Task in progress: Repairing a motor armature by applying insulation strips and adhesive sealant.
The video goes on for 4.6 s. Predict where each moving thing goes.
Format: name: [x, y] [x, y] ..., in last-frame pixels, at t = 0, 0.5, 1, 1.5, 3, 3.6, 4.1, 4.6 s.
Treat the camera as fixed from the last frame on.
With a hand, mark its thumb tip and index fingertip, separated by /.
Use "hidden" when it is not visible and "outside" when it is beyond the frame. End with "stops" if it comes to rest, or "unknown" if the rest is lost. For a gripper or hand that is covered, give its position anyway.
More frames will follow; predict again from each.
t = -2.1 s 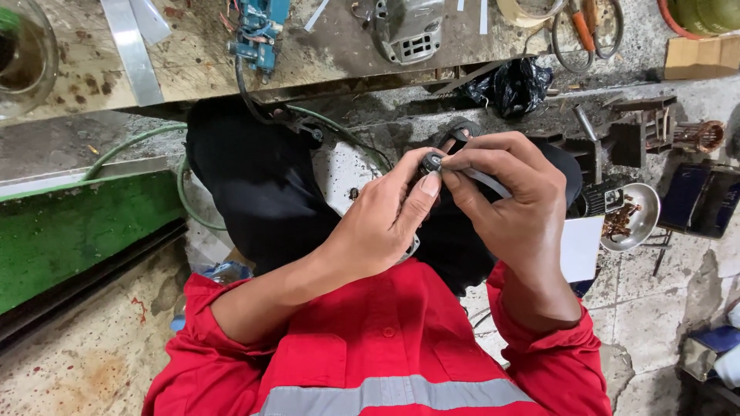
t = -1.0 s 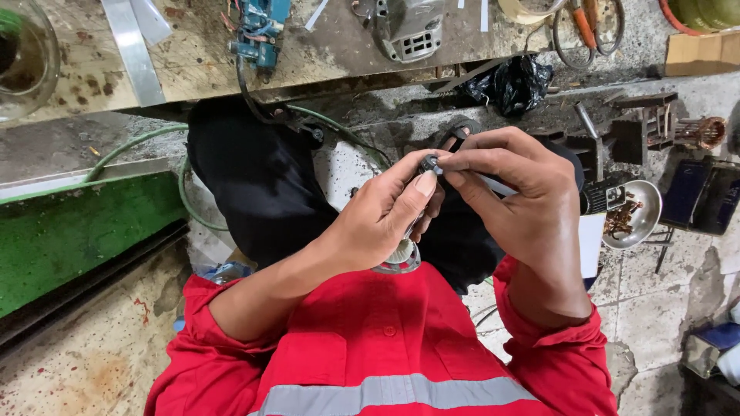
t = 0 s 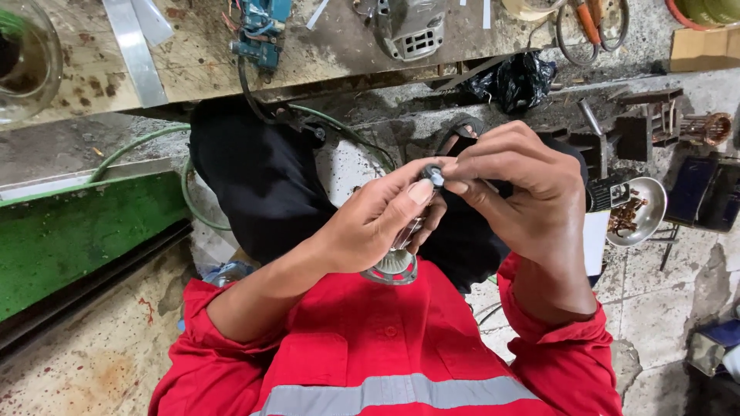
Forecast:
motor armature with fan and metal end plate: [407, 230] [418, 230] [426, 231] [429, 231] [417, 219] [417, 224] [410, 238] [412, 231]
white insulation strip: [438, 178] [453, 193] [456, 198] [457, 200] [438, 191] [440, 197] [438, 201] [441, 188]
left hand: [428, 189]/[462, 171] [437, 200]/[466, 171] [442, 205]/[471, 167] [443, 207]/[472, 159] [426, 198]/[462, 167] [428, 200]/[465, 168] [423, 197]/[470, 171] [427, 188]/[462, 144]
right hand: [441, 181]/[447, 172] [455, 191]/[456, 187] [460, 198]/[464, 193] [466, 205]/[465, 196] [446, 186]/[442, 198] [448, 193]/[442, 194] [444, 191]/[442, 193] [451, 193]/[446, 174]

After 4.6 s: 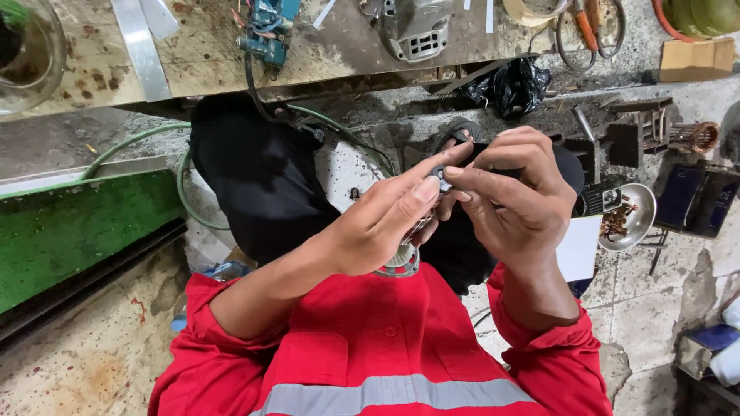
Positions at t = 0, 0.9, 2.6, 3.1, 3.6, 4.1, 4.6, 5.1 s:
motor armature with fan and metal end plate: [416, 229] [421, 233] [407, 226] [402, 234] [408, 242] [409, 227] [415, 223] [416, 222]
white insulation strip: [446, 186] [470, 196] [386, 207] [402, 237] [423, 269] [391, 219] [398, 210] [401, 209]
white glue bottle with nozzle: hidden hidden hidden hidden hidden [548, 135] [485, 213] [486, 217]
left hand: [433, 186]/[466, 144] [438, 200]/[477, 156] [399, 178]/[472, 154] [395, 198]/[474, 193] [398, 221]/[463, 232] [386, 186]/[438, 199] [390, 178]/[434, 190] [391, 176]/[435, 188]
right hand: [457, 191]/[451, 173] [458, 211]/[461, 180] unknown

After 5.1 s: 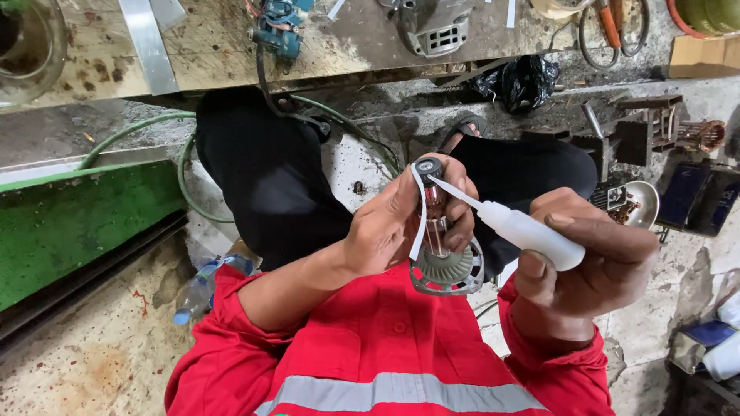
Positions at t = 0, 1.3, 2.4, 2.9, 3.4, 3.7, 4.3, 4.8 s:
motor armature with fan and metal end plate: [438, 228] [442, 227] [420, 210] [421, 219] [417, 224] [416, 226] [411, 233] [414, 237]
white insulation strip: [422, 214] [430, 215] [441, 191] [455, 175] [448, 170] [447, 167] [443, 176] [448, 191]
white glue bottle with nozzle: [525, 231] [532, 238] [516, 0] stops
left hand: [414, 180]/[458, 193] [419, 183]/[461, 192] [398, 167]/[440, 177] [406, 177]/[439, 193] [401, 179]/[430, 204] [400, 178]/[432, 206] [401, 191]/[427, 215] [412, 211]/[426, 240]
right hand: [533, 258]/[571, 230] [549, 269]/[582, 230] [469, 205]/[509, 145] [451, 170]/[462, 173] [449, 167]/[458, 167] [448, 165]/[459, 166] [448, 175]/[453, 175] [451, 198]/[450, 193]

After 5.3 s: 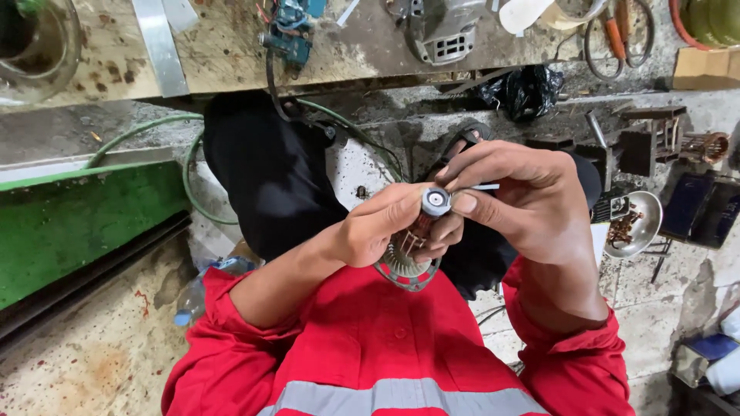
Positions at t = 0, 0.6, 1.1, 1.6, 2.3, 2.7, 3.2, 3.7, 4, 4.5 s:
motor armature with fan and metal end plate: [417, 240] [433, 216] [461, 204] [465, 213] [460, 212] [457, 215] [453, 223] [444, 210] stops
white insulation strip: [453, 194] [465, 207] [494, 206] [494, 221] [491, 212] [493, 212] [478, 215] [481, 213] [477, 211] [477, 207]
left hand: [419, 203]/[433, 238] [461, 263]/[454, 216] [481, 224]/[459, 185] [472, 230]/[464, 192] [467, 216]/[471, 189] [460, 214]/[472, 176] [458, 200]/[463, 189] [462, 225]/[466, 179] [457, 220]/[464, 177] [457, 223]/[457, 180]
right hand: [457, 202]/[455, 191] [463, 210]/[467, 190] [496, 211]/[497, 191] [493, 228]/[504, 217] [487, 218]/[503, 210] [490, 216]/[505, 209] [484, 220]/[498, 217] [478, 216]/[506, 213] [478, 214]/[494, 209] [475, 211]/[493, 204]

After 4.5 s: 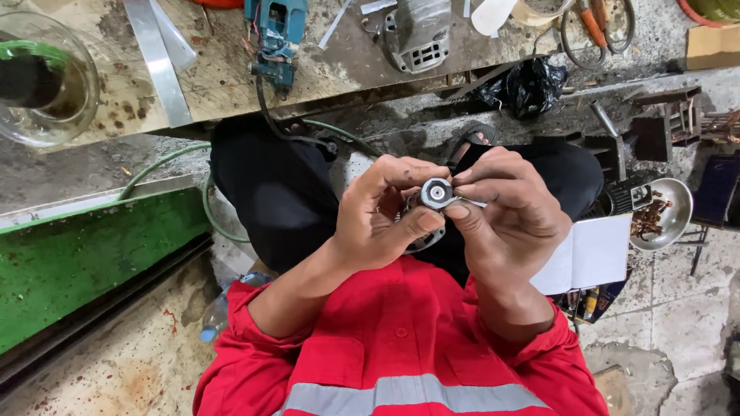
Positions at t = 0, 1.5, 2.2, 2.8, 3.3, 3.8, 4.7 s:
motor armature with fan and metal end plate: [423, 209] [427, 228] [409, 233] [414, 228] stops
white insulation strip: [450, 201] [423, 196] [384, 198] [387, 202] [390, 204] stops
white glue bottle with nozzle: [494, 13] [494, 13] [500, 2] [538, 190] [490, 248] [489, 252] [483, 266]
left hand: [433, 218]/[431, 177] [412, 195]/[430, 175] [377, 196]/[401, 178] [383, 197]/[403, 174] [384, 197]/[402, 173] [386, 194]/[398, 171] [388, 199]/[397, 170]
right hand: [447, 205]/[465, 196] [536, 103]/[550, 83] [479, 11]/outside [537, 218]/[544, 183] [490, 267]/[512, 232] [485, 270]/[513, 236] [474, 290]/[506, 254]

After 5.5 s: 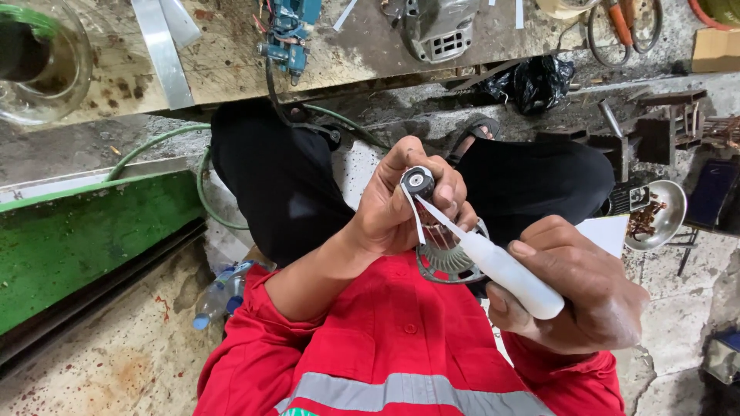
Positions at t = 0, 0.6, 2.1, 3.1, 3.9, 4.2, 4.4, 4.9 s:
motor armature with fan and metal end plate: [435, 226] [436, 227] [434, 206] [436, 213] [437, 220] stops
white insulation strip: [413, 207] [412, 207] [442, 187] [443, 176] [447, 193] [447, 193] [449, 195] [453, 200]
white glue bottle with nozzle: [506, 270] [517, 270] [516, 11] stops
left hand: [407, 199]/[421, 170] [408, 201]/[424, 171] [419, 188]/[427, 163] [416, 187]/[428, 168] [423, 203]/[439, 176] [425, 203]/[441, 178] stops
right hand: [491, 297]/[522, 257] [503, 291]/[535, 255] [465, 198]/[476, 185] [468, 166]/[472, 167] [473, 184]/[476, 181] [476, 189]/[481, 184] [475, 187]/[478, 182] [474, 198]/[480, 187]

